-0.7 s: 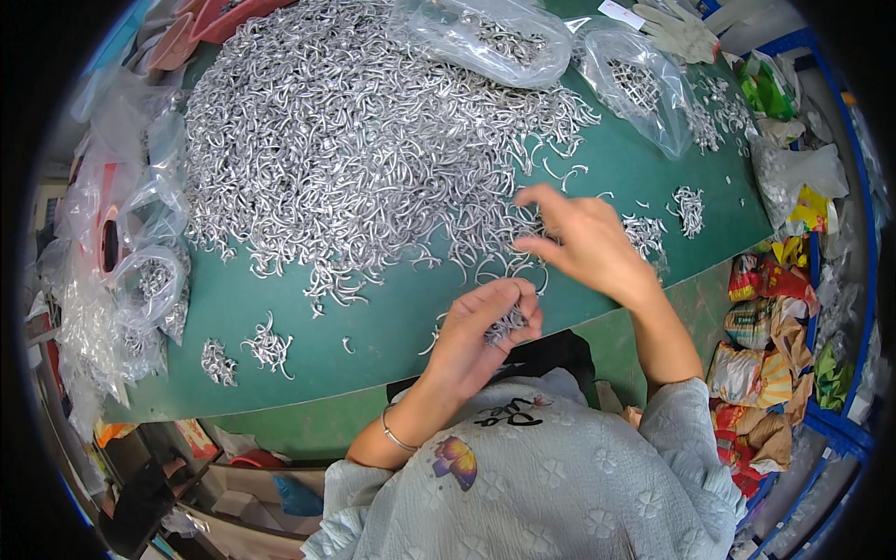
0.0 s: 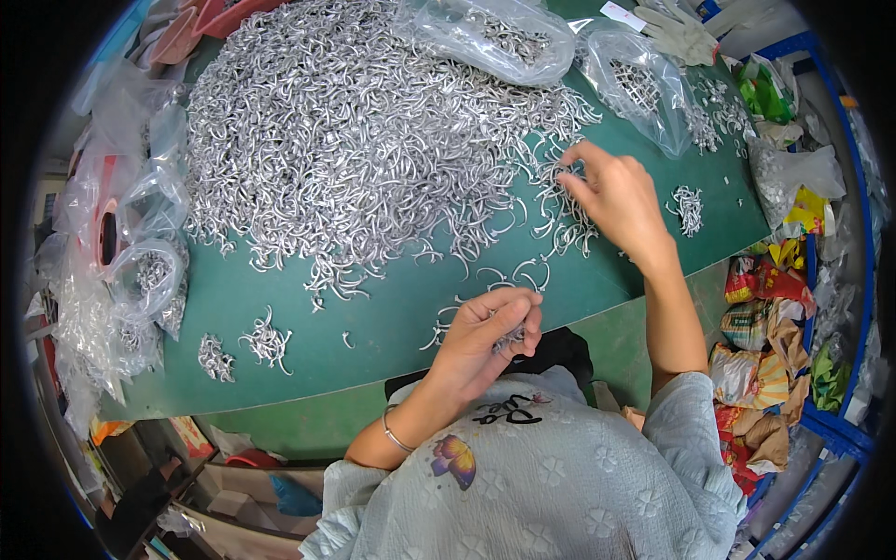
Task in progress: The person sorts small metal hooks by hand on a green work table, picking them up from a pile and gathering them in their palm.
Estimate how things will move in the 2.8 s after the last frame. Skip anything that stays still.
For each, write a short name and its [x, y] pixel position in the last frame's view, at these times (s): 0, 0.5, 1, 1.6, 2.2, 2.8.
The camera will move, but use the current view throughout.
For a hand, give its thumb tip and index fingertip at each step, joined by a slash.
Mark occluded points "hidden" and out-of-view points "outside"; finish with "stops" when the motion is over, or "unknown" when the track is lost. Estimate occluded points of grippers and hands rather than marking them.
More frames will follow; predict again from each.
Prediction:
handful of small metal hooks: [510, 336] [506, 332] [495, 322] [510, 307] [501, 311] [489, 318]
left hand: [518, 298]/[534, 308] [520, 295]/[539, 291] [497, 279]/[521, 280] [509, 263]/[530, 274] [502, 268]/[521, 276] [488, 274]/[511, 283]
right hand: [569, 172]/[575, 159] [539, 209]/[557, 192] [586, 166]/[598, 159] [551, 172]/[569, 149] [546, 162]/[556, 129] [548, 226]/[543, 190]

